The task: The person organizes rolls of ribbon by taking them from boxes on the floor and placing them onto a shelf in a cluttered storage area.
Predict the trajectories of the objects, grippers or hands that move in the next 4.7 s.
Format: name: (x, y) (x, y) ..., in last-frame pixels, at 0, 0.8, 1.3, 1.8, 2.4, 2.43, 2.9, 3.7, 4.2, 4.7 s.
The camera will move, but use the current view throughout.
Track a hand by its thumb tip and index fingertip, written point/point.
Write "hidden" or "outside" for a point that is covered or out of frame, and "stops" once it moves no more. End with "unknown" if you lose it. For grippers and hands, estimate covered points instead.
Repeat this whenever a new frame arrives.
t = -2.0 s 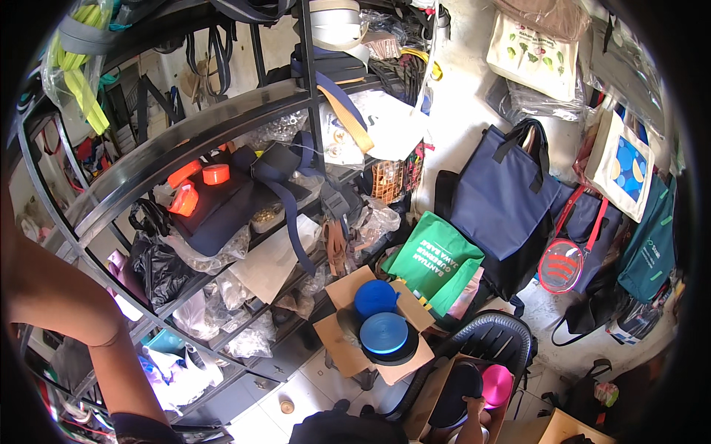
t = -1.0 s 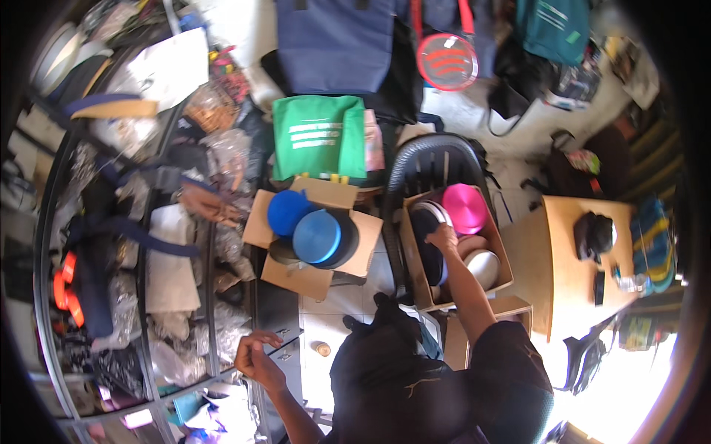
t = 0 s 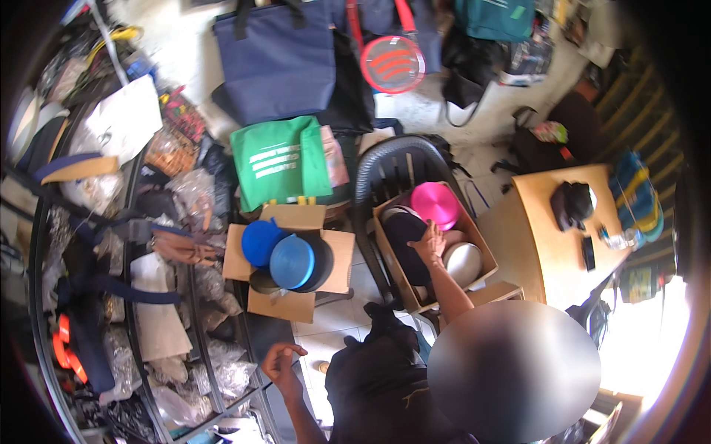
large navy blue webbing roll: (407, 244) (407, 244) (407, 244) (409, 248) (439, 224) (442, 221) (439, 199) (504, 100) (392, 186) (276, 214)
left hand: (288, 349)/(295, 351) (307, 395)/(312, 397) (328, 380)/(333, 381) (363, 339)/(366, 340) (393, 301)/(391, 297) (397, 296)/(392, 287) (391, 254)/(389, 250) (335, 210)/(355, 188) (205, 227)/(242, 183) (154, 294)/(175, 265)
right hand: (411, 245)/(431, 223) (439, 327)/(448, 312) (427, 289)/(450, 268) (417, 244)/(429, 233) (456, 229)/(465, 215) (461, 228)/(471, 214) (494, 206)/(514, 171) (633, 162)/(654, 138) (561, 159)/(558, 91) (444, 123)/(429, 58)

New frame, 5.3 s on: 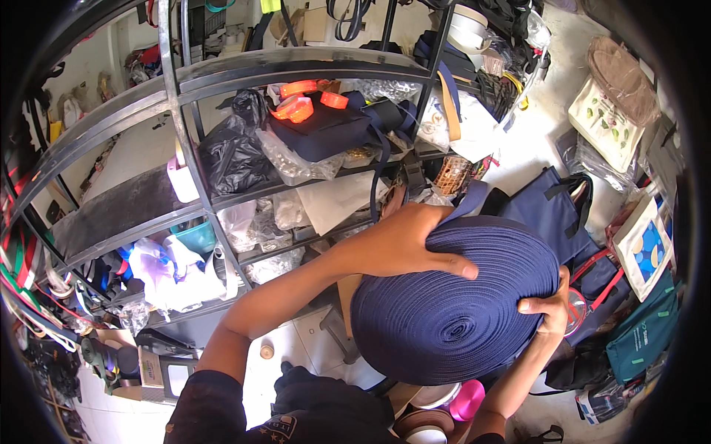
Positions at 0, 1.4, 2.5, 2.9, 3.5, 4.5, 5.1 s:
large navy blue webbing roll: (455, 303) (405, 195) (379, 63) (372, 61) (373, 58) (370, 58) (364, 57)
left hand: (475, 242)/(460, 233) (341, 96)/(323, 85) (330, 27)/(328, 30) (324, 35)/(322, 39) (321, 39)/(318, 38) (339, 32)/(330, 37) (325, 30)/(320, 34)
right hand: (525, 308)/(545, 263) (455, 252)/(476, 236) (451, 53)/(436, 53) (448, 51)/(440, 57) (385, 70)/(427, 66) (409, 53)/(433, 58) (367, 53)/(403, 49)

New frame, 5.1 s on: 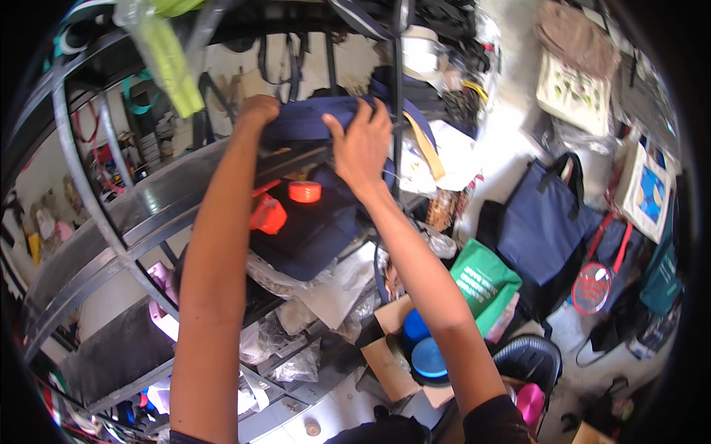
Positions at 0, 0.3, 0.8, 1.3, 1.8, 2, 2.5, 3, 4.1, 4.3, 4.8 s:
large navy blue webbing roll: (313, 119) (335, 117) stops
white webbing roll: (498, 397) (498, 397) (498, 397) (498, 397) (498, 397) (499, 395) (494, 398) (490, 400) (495, 401) (510, 402) (566, 337)
left hand: (261, 100)/(256, 105) (330, 87)/(321, 80) (451, 416)/(453, 415) (449, 430)/(446, 428) (443, 428)/(439, 426) (436, 421)/(432, 419) (423, 417)/(416, 417) (388, 419)/(382, 421) (484, 404)/(487, 400) (489, 396)/(489, 387) (539, 321)/(535, 305)
right hand: (318, 118)/(356, 98) (356, 216)/(376, 201) (434, 426)/(441, 423) (464, 443)/outside (494, 412)/(505, 408) (495, 408)/(507, 405) (503, 386)/(514, 389) (508, 384)/(510, 387) (492, 406)/(503, 407) (509, 409)/(518, 410) (581, 364)/(582, 362)

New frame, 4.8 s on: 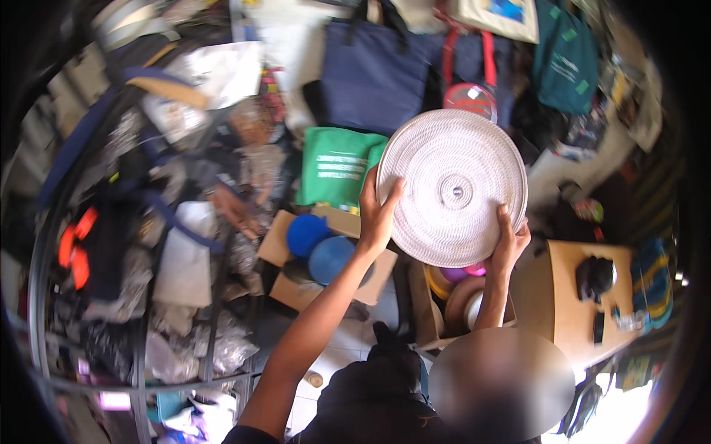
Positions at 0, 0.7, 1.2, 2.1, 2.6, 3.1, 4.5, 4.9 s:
white webbing roll: (452, 189) (74, 131) (83, 108) (78, 120) stops
stack of brown and cream webbing rolls: (461, 300) (461, 300) (461, 300) (461, 300) (461, 300) (461, 300) (481, 309) (467, 299)
left hand: (404, 184)/(394, 167) (23, 187)/(23, 192) (39, 144)/(37, 172) (46, 131)/(46, 146) (289, 179)/(286, 173) (400, 326)/(397, 320) (474, 321)/(464, 315) (466, 304)/(456, 298)
right hand: (502, 208)/(503, 203) (110, 51)/(115, 56) (81, 70)/(98, 68) (89, 71)/(97, 67) (276, 258)/(278, 256) (410, 332)/(410, 331) (469, 327)/(483, 328) (475, 316)/(477, 322)

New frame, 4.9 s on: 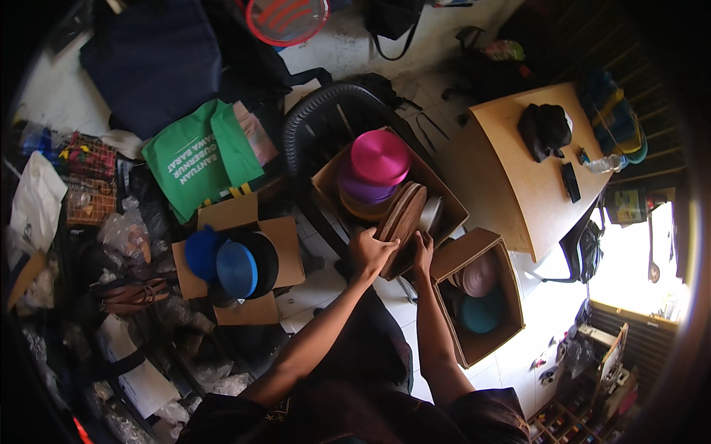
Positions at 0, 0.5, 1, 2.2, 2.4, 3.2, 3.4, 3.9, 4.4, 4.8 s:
stack of brown and cream webbing rolls: (401, 221) (358, 224) (205, 313) hidden hidden hidden hidden hidden hidden hidden
left hand: (397, 239)/(382, 237) (338, 247)/(324, 236) (207, 385)/(171, 361) unknown
right hand: (420, 232)/(427, 231) (399, 217)/(382, 207) (310, 236)/(278, 206) unknown

